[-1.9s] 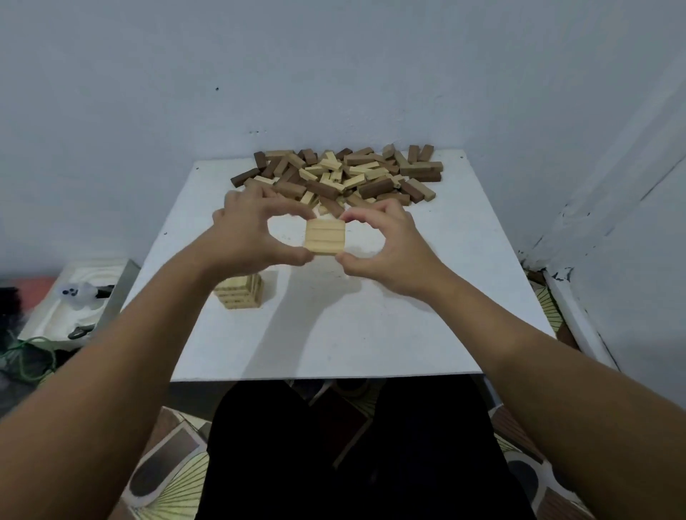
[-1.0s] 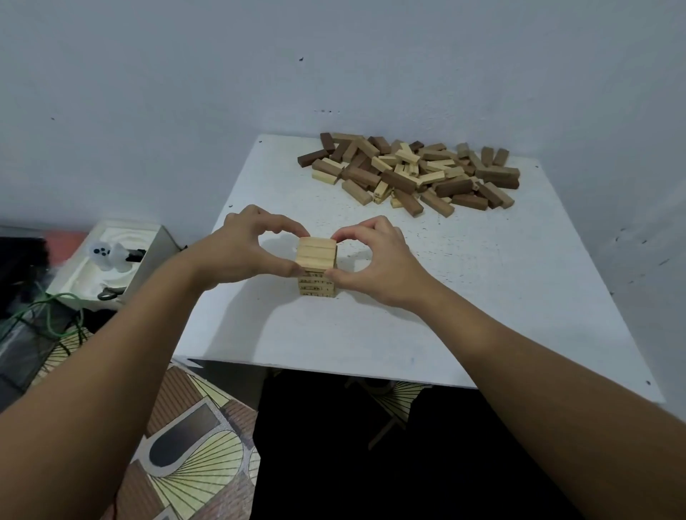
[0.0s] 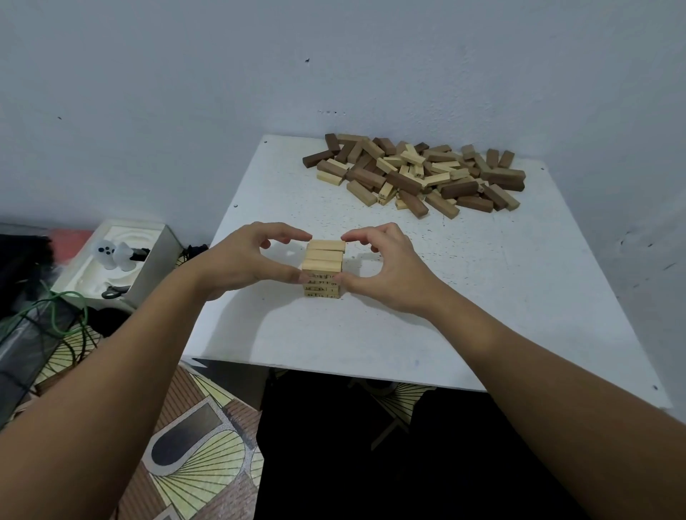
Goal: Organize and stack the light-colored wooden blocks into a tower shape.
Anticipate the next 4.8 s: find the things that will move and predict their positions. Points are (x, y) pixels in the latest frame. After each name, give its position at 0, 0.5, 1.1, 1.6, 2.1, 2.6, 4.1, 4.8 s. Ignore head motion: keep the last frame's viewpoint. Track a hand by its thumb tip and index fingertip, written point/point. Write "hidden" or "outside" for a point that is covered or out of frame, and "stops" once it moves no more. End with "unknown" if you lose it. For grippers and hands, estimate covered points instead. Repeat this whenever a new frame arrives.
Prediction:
left hand: (306, 277)/(312, 235) (281, 202)/(296, 212) (287, 215)/(311, 220) (282, 211)/(310, 219) (279, 207)/(313, 216) (278, 210)/(314, 219) (300, 286)/(312, 238) (307, 279)/(317, 248)
right hand: (337, 275)/(343, 235) (348, 245)/(346, 223) (343, 254)/(352, 226) (350, 249)/(362, 223) (345, 224)/(335, 223) (342, 217)/(338, 223) (327, 286)/(330, 240) (327, 278)/(329, 242)

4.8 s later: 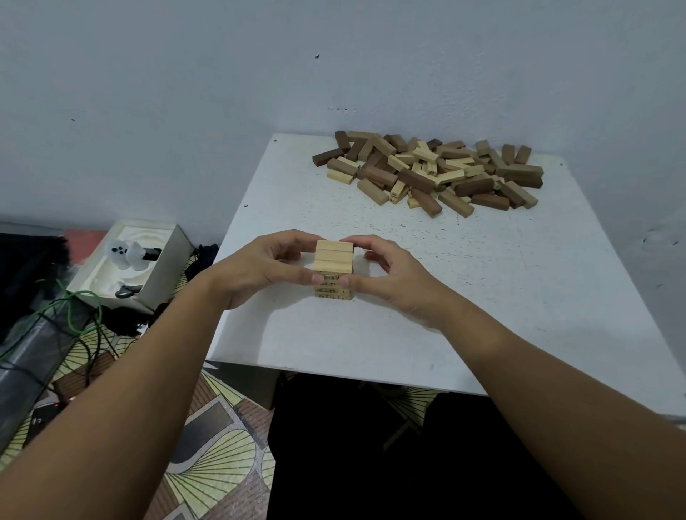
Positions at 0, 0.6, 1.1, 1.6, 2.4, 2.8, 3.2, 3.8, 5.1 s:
row of three light wooden blocks: hidden hidden hidden hidden hidden hidden hidden (478, 270) (478, 299)
left hand: (318, 281)/(328, 249) (307, 222)/(305, 200) (422, 186)/(407, 172) (441, 214)/(419, 189) (418, 217)/(410, 192) (414, 213)/(411, 200) (417, 208)/(406, 194) (471, 276)/(466, 264) (477, 320)/(463, 276)
right hand: (339, 280)/(341, 242) (380, 228)/(377, 213) (461, 214)/(457, 190) (454, 190)/(441, 169) (442, 199)/(434, 167) (453, 193)/(440, 184) (471, 192)/(463, 189) (490, 272)/(492, 284) (492, 291)/(487, 273)

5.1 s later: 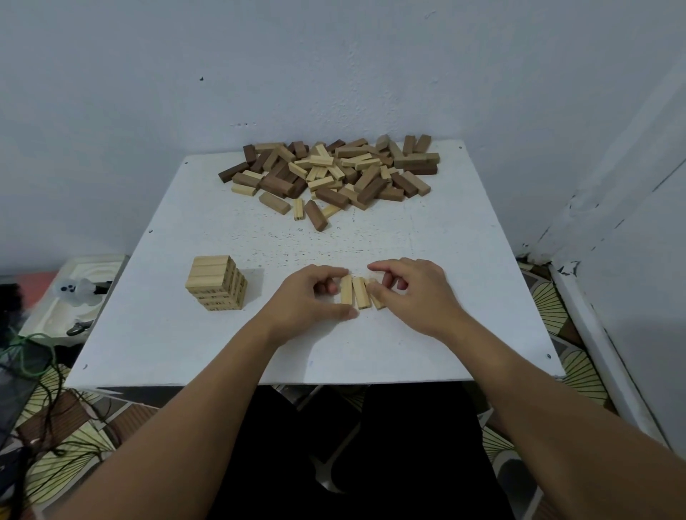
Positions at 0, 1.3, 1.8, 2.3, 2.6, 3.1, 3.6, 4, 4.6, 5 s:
row of three light wooden blocks: (360, 292) (327, 254) (202, 260) (207, 265) stops
left hand: (356, 312)/(347, 271) (329, 270)/(327, 230) (197, 278)/(201, 240) (198, 280)/(204, 246) (194, 286)/(203, 249) (177, 290)/(193, 247) (183, 287)/(199, 252) (190, 296)/(203, 255) (187, 294)/(203, 251) (198, 208)/(193, 177)
right hand: (370, 281)/(368, 265) (329, 276)/(329, 232) (201, 275)/(209, 238) (207, 278)/(211, 243) (198, 284)/(206, 248) (206, 290)/(219, 249) (213, 287)/(217, 248) (203, 291)/(212, 249) (206, 288)/(213, 243) (296, 236)/(299, 218)

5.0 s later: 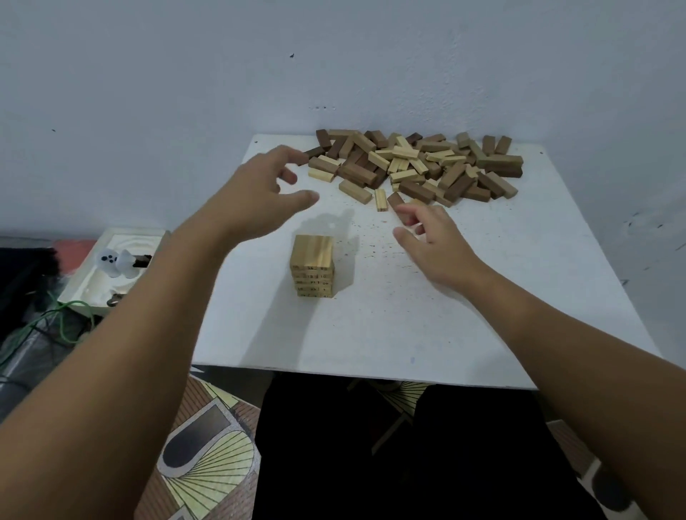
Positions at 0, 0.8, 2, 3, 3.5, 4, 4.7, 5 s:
row of three light wooden blocks: hidden hidden (410, 222) (398, 225) (456, 255) (451, 267) (455, 267) (458, 268)
left hand: (316, 189)/(309, 157) (418, 225)/(386, 201) (413, 222)/(408, 214) (405, 223)/(393, 211) (438, 239)/(412, 242) (452, 278)/(440, 259) (447, 277)/(448, 258) (456, 285)/(453, 261)
right hand: (397, 228)/(396, 209) (434, 225)/(420, 196) (449, 212)/(437, 200) (419, 174)/(419, 168) (460, 255)/(464, 249) (467, 284)/(465, 247) (461, 286)/(475, 258) (470, 278)/(476, 257)

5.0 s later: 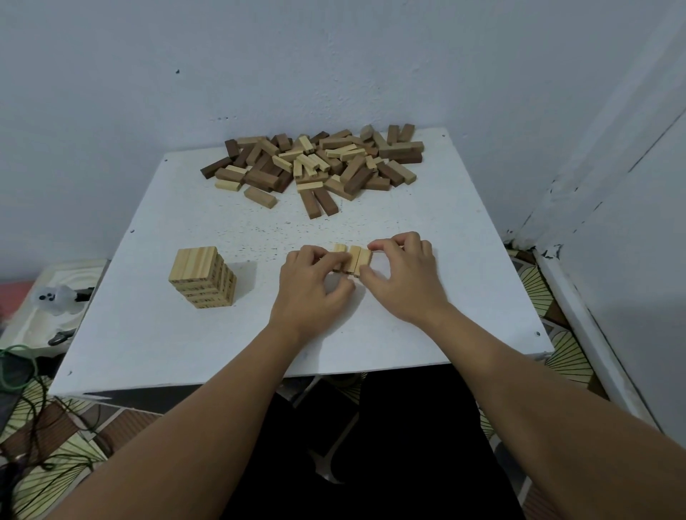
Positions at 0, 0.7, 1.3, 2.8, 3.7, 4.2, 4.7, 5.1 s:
left hand: (345, 276)/(347, 253) (346, 279)/(335, 241) (343, 276)/(330, 240) (342, 279)/(328, 246) (342, 278)/(329, 248) (346, 282)/(326, 238) (335, 284)/(335, 254) (344, 271)/(341, 239)
right hand: (363, 266)/(373, 245) (371, 266)/(368, 251) (366, 265)/(367, 245) (368, 272)/(368, 268) (363, 269)/(363, 265) (355, 274)/(365, 238) (354, 272)/(358, 237) (360, 274)/(360, 242)

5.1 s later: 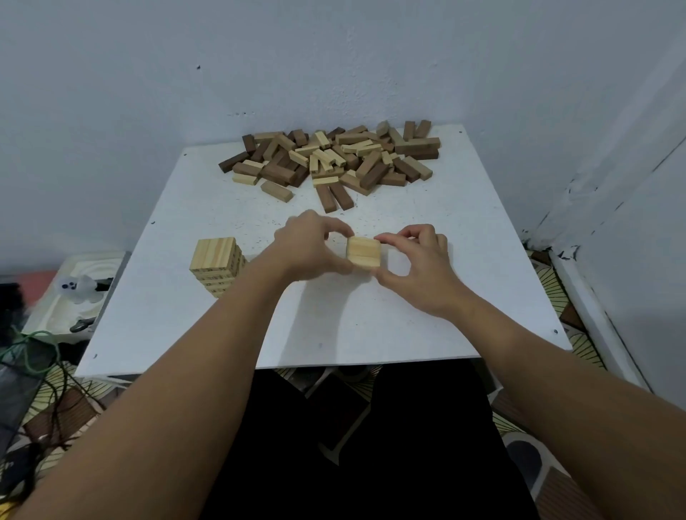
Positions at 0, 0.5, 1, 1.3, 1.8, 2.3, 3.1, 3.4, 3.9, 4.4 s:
row of three light wooden blocks: (363, 253) (250, 216) (204, 247) (203, 249) (208, 250) stops
left hand: (359, 265)/(357, 233) (234, 232)/(242, 196) (182, 262)/(201, 228) (181, 265)/(200, 230) (194, 270)/(200, 234) (193, 272)/(201, 238) (194, 276)/(200, 240) (184, 273)/(190, 226) (233, 173)/(228, 134) (349, 192)/(332, 182)
right hand: (374, 268)/(376, 236) (263, 238)/(266, 198) (217, 264)/(220, 229) (217, 267)/(219, 232) (218, 267)/(223, 233) (220, 267)/(222, 235) (222, 271)/(226, 230) (218, 265)/(232, 217) (326, 224)/(330, 194) (381, 208)/(376, 188)

